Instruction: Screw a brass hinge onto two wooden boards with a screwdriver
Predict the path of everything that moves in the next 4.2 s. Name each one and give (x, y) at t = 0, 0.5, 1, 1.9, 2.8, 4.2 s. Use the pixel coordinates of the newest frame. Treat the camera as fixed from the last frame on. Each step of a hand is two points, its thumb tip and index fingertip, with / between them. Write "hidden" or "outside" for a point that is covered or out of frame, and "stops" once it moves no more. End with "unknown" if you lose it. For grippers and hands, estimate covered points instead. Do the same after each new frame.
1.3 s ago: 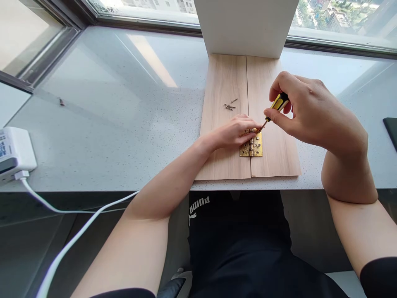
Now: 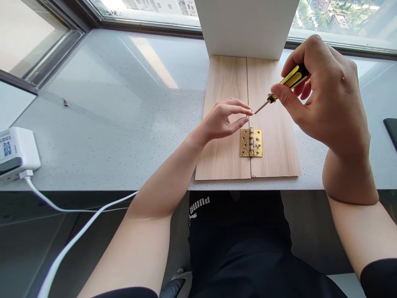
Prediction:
yellow and black screwdriver: (285, 84) (281, 92) (279, 98) (274, 109) (271, 111) (271, 117)
small metal screw: (252, 114) (229, 104) (230, 105) hidden hidden hidden
left hand: (247, 119)/(253, 118) (231, 107)/(232, 106) (232, 104)/(231, 103) (237, 110)/(240, 109) (239, 119)/(242, 120) (240, 120)/(243, 121)
right hand: (276, 88)/(292, 86) (274, 94)/(283, 94) (271, 101)/(282, 97) (266, 113)/(273, 110) (265, 114)/(270, 111) (266, 72)/(272, 105)

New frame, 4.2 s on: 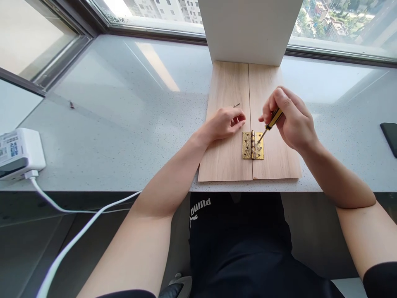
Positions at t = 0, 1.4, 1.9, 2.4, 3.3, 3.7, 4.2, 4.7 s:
yellow and black screwdriver: (273, 121) (281, 126) stops
right hand: (270, 79)/(274, 110) (274, 122)/(283, 124) (277, 112)/(287, 125) (278, 109)/(284, 120) (280, 108)/(281, 120) (281, 121)/(276, 120) (282, 114)/(277, 122) (282, 107)/(284, 120)

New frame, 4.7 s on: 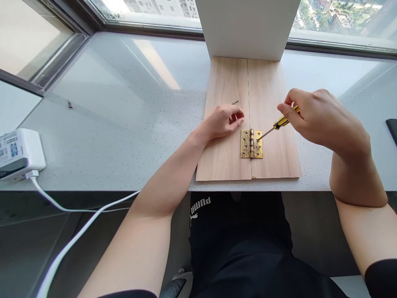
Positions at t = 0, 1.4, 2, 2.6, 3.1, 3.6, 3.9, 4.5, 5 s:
right hand: (280, 104)/(283, 117) (279, 112)/(279, 112) (280, 113)/(281, 112) (279, 113)/(279, 112) (280, 111)/(284, 114) (279, 106)/(283, 112) (279, 129)/(281, 118) stops

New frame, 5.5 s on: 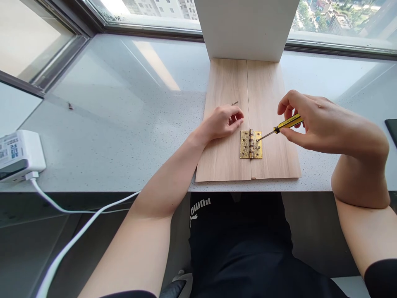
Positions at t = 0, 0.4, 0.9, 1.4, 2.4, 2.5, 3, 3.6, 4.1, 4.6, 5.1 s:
yellow and black screwdriver: (283, 125) (285, 125) (286, 125) (285, 127) (289, 129) (287, 128) (296, 116) (298, 110) (299, 109) (299, 109) (296, 111)
left hand: (239, 121)/(242, 122) (239, 121)/(242, 122) (240, 122)/(243, 122) (251, 134)/(256, 131) (258, 141)/(263, 143) (258, 142)/(261, 143) (259, 142)/(259, 143) (259, 142)/(261, 142) (257, 141)/(259, 142) (259, 142)/(258, 143) (261, 143)/(258, 143)
right hand: (278, 131)/(279, 119) (282, 114)/(284, 118) (283, 109)/(286, 117) (272, 130)/(281, 122) (270, 134)/(283, 127) (273, 136)/(282, 127) (281, 123)/(294, 118) (282, 119)/(302, 111) (286, 113)/(303, 110) (281, 117)/(305, 109) (281, 118)/(301, 111)

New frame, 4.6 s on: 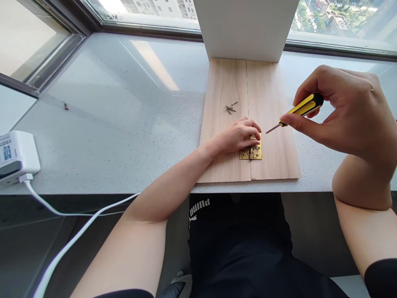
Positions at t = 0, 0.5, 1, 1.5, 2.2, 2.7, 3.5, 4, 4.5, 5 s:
yellow and black screwdriver: (299, 109) (297, 112) (297, 112) (296, 114) (278, 125) (275, 126) (275, 120) (258, 131) (254, 137) (261, 141)
small metal screw: (259, 141) (258, 141) (259, 138) (231, 106) hidden hidden hidden hidden hidden hidden
left hand: (259, 142)/(258, 144) (260, 143)/(257, 143) (261, 141)/(256, 141) (230, 104)/(234, 104) (231, 110)/(235, 109) (230, 109)/(235, 108) (229, 109)/(236, 107) (231, 109)/(237, 108) stops
right hand: (281, 118)/(305, 110) (281, 119)/(301, 112) (282, 120)/(304, 112) (286, 119)/(299, 115) (270, 131)/(279, 127) (266, 132)/(278, 128) (264, 128)/(277, 123) (241, 131)/(257, 143) (252, 137)/(275, 149) (253, 111)/(264, 138)

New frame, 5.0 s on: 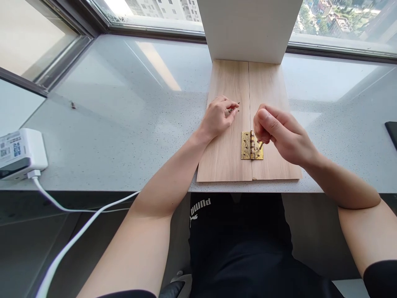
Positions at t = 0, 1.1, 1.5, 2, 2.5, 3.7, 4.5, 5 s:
yellow and black screwdriver: (262, 142) hidden hidden (264, 140) (275, 132) (272, 135) (273, 131) (274, 130)
right hand: (256, 112)/(266, 138) (247, 132)/(269, 148) (256, 113)/(263, 134) (258, 115)/(264, 127) (270, 132)/(269, 132) (269, 132)/(263, 134) (270, 130)/(272, 135) (269, 122)/(269, 128)

